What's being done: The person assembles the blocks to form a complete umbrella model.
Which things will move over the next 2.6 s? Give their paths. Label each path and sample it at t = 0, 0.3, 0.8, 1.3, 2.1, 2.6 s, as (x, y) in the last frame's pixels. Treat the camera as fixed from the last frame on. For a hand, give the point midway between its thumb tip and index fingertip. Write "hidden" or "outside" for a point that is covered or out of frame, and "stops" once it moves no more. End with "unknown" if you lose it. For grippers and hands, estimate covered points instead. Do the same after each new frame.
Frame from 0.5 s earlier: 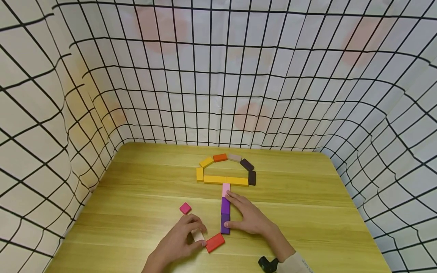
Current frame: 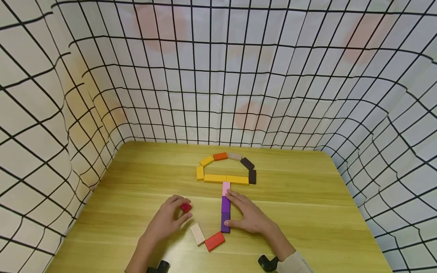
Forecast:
small magenta cube block: (186, 207) (185, 207) (189, 208) (195, 214) stops
left hand: (195, 209) (192, 206) (194, 209) (199, 214) (199, 217) (199, 218)

